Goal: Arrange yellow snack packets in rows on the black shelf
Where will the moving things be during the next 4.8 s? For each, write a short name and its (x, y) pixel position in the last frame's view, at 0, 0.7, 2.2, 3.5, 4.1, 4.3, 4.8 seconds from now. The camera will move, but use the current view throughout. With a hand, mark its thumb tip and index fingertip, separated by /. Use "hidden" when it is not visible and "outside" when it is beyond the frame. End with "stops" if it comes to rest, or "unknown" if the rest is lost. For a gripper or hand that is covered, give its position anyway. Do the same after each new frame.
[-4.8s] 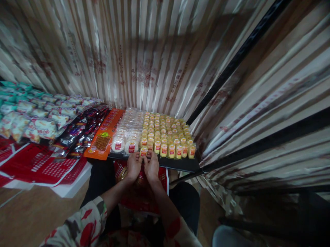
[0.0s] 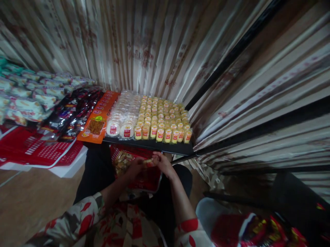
yellow snack packet with red label: (150, 163) (154, 145) (156, 133) (155, 129) stops
left hand: (148, 165)/(145, 162) (150, 151)/(149, 150) (152, 141)/(152, 141) (140, 137)/(141, 134) (141, 136)/(141, 133) (141, 136)/(141, 134) (152, 144)/(155, 140)
right hand: (153, 159)/(153, 154) (155, 148)/(157, 142) (159, 141)/(159, 134) (149, 134)/(154, 126) (149, 134)/(153, 126) (149, 134)/(154, 126) (161, 143)/(166, 135)

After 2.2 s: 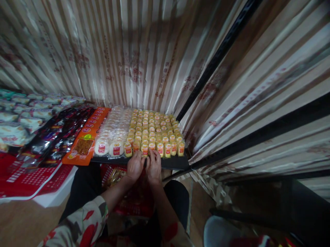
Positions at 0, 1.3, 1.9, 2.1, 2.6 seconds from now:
left hand: (143, 157)/(143, 157) (130, 154)/(130, 151) (130, 153)/(131, 150) (130, 153)/(131, 150) (142, 161)/(146, 156)
right hand: (150, 158)/(149, 149) (139, 150)/(143, 141) (139, 150)/(143, 141) (139, 150)/(144, 141) (153, 159)/(157, 150)

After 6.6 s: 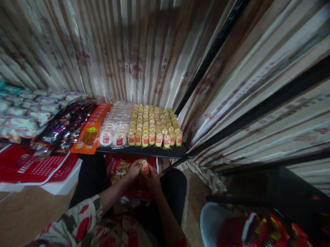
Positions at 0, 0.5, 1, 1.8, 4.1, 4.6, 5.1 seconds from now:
yellow snack packet with red label: (144, 166) (153, 162) (168, 154) (175, 142) stops
left hand: (144, 165)/(144, 164) (151, 161)/(152, 158) (165, 157)/(167, 152) (170, 152)/(172, 147) unknown
right hand: (143, 171)/(146, 164) (152, 167)/(154, 161) (168, 159)/(172, 152) (175, 146)/(179, 141) unknown

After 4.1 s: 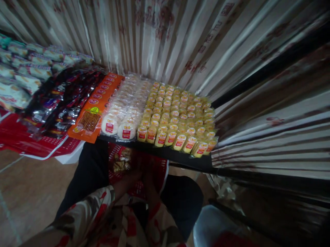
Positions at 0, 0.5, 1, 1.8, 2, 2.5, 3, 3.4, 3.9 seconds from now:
yellow snack packet with red label: hidden hidden hidden (173, 169) (181, 167) (204, 167) (214, 157) (212, 152) (210, 152)

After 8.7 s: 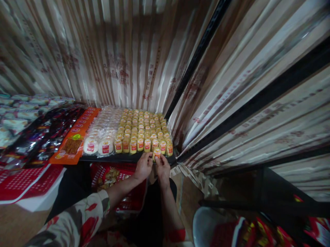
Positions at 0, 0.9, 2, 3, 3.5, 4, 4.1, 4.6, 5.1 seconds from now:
yellow snack packet with red label: hidden hidden hidden hidden hidden (127, 174) (130, 173) (145, 157) (148, 152)
left hand: (150, 159)/(154, 155) (152, 157)/(155, 150) (143, 165)/(149, 161) unknown

